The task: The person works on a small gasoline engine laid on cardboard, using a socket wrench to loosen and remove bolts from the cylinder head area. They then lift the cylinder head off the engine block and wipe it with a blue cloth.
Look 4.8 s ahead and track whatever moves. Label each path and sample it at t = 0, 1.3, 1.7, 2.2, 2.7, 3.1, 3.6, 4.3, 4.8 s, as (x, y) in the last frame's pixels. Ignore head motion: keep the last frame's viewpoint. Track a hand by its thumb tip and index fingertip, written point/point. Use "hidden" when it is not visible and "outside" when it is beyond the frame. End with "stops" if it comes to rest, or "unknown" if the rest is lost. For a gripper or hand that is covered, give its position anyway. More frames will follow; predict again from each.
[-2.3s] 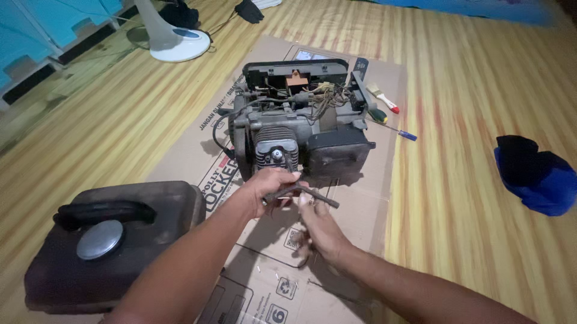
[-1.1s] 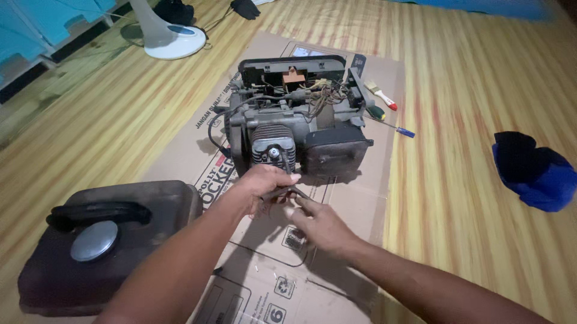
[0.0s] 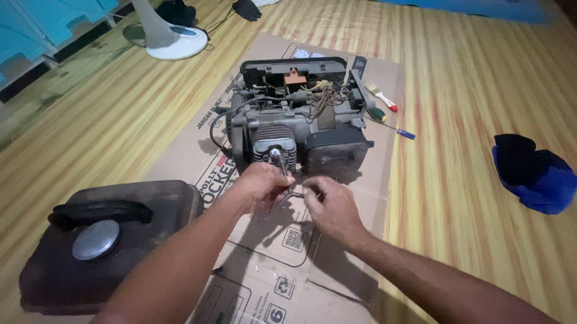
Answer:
Y-shaped metal socket wrench: (288, 193) (276, 200) (275, 199) (270, 202) (270, 203) (269, 204) (269, 203) (262, 202) (264, 211)
small dark metal nut: hidden (287, 155) (286, 155) (285, 157) (285, 158) (283, 160) (286, 156) (284, 159) (297, 190)
left hand: (292, 179)/(288, 184) (286, 174)/(284, 180) (285, 172)/(280, 178) (281, 172)/(275, 173) (280, 174)/(274, 176) (280, 172)/(272, 175) (281, 172)/(273, 176) (272, 170)/(265, 176) (275, 184)/(268, 192)
right hand: (308, 191)/(306, 186) (290, 156)/(290, 169) (290, 156)/(289, 168) (286, 158)/(283, 165) (287, 156)/(287, 166) (282, 160)/(281, 168) (288, 157)/(284, 167) (286, 160)/(287, 167) (297, 192)/(300, 193)

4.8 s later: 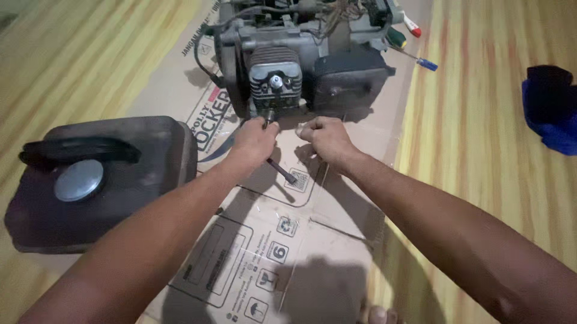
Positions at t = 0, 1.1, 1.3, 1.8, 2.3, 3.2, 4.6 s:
Y-shaped metal socket wrench: (264, 154) (380, 163) (384, 157) (393, 160) (330, 166) (264, 136) (269, 130)
small dark metal nut: (301, 130) (426, 137) (428, 127) (426, 127) (433, 125) stops
left hand: (276, 124)/(268, 133) (403, 142)/(391, 143) (401, 135)/(391, 137) (407, 143)/(401, 144) (342, 145)/(335, 148) (271, 107)/(269, 122) (281, 111)/(278, 117)
right hand: (300, 133)/(303, 134) (415, 141)/(416, 147) (417, 133)/(417, 140) (416, 137)/(421, 133) (346, 135)/(342, 147) (271, 131)/(265, 136) (275, 133)/(277, 133)

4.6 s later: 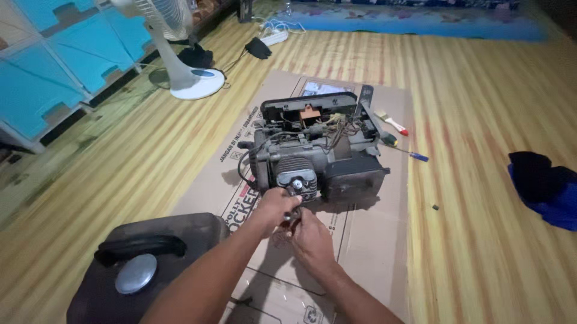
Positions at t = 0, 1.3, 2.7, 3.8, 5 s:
left hand: (300, 199)/(297, 204) (296, 195)/(289, 201) (294, 201)/(292, 201) (279, 217)/(280, 219) (300, 200)/(295, 216)
right hand: (296, 220)/(298, 218) (287, 223)/(295, 216) (291, 200)/(281, 198) (293, 216)/(294, 216) (301, 220)/(302, 219)

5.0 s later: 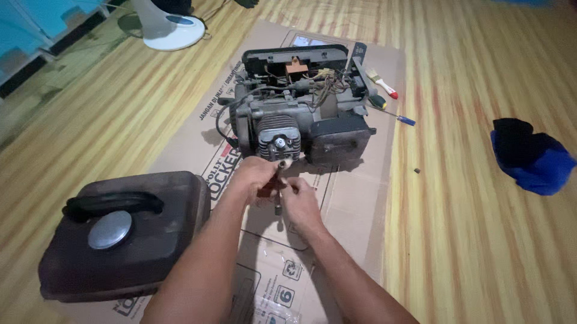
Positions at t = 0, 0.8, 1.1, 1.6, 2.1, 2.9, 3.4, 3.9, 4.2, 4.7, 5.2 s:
Y-shaped metal socket wrench: (279, 184) (272, 176) (273, 173) (280, 175) (274, 176) (272, 178) (271, 180) (271, 176) (265, 180) (267, 176) (269, 177)
right hand: (284, 182)/(285, 181) (294, 162)/(298, 166) (294, 156)/(281, 173) (269, 185)/(274, 184) (271, 188)/(279, 187) (275, 191)/(277, 171) (264, 177)/(264, 185) (281, 190)/(280, 173) (250, 206)/(262, 210) (277, 185)/(272, 165) (272, 189)/(270, 167)

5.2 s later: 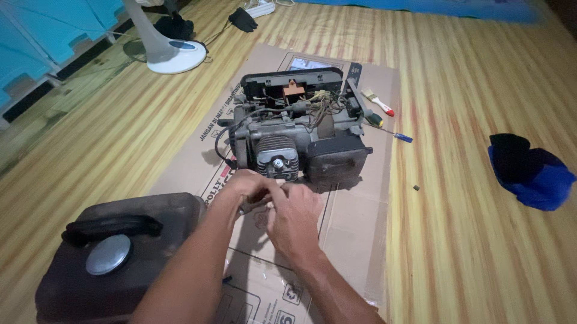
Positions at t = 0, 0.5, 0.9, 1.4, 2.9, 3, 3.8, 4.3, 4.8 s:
Y-shaped metal socket wrench: (269, 196) (267, 196) (273, 198) (283, 195) (293, 190) (294, 188) (292, 191) (289, 193) (293, 204)
left hand: (278, 186)/(272, 190) (277, 181)/(276, 185) (284, 179)/(277, 185) (291, 177)/(285, 182) (294, 174)/(292, 182) (295, 175)/(290, 184) (289, 181)/(284, 187) (295, 182)/(285, 188) (294, 187)/(279, 187)
right hand: (271, 210)/(269, 187) (272, 207)/(268, 189) (274, 210)/(270, 203) (267, 233)/(281, 235) (302, 173)/(301, 190) (299, 182)/(299, 198) (318, 163)/(307, 175) (300, 193)/(302, 208) (297, 203)/(306, 201)

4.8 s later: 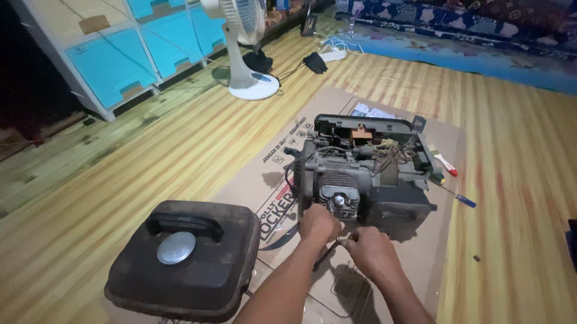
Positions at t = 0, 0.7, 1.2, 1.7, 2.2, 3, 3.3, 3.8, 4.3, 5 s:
Y-shaped metal socket wrench: (336, 241) (328, 236) (326, 233) (320, 235) (317, 238) (315, 237) (314, 237) (315, 236) (315, 237) (394, 277)
small dark metal nut: hidden hidden hidden (327, 204) (326, 203) (325, 203) (326, 203) (327, 202) (326, 205) (413, 249)
left hand: (340, 225)/(325, 221) (331, 218)/(334, 226) (329, 212)/(318, 207) (329, 213)/(321, 210) (324, 215)/(319, 216) (324, 213)/(319, 219) (323, 214)/(322, 225) (323, 212)/(322, 221) (322, 211)/(317, 219) (407, 253)/(401, 258)
right hand: (342, 242)/(351, 242) (348, 232)/(355, 238) (339, 213)/(333, 217) (328, 201)/(323, 204) (328, 201)/(327, 205) (326, 201)/(326, 207) (328, 201)/(326, 204) (328, 201)/(328, 206) (331, 207)/(330, 211) (415, 251)/(409, 250)

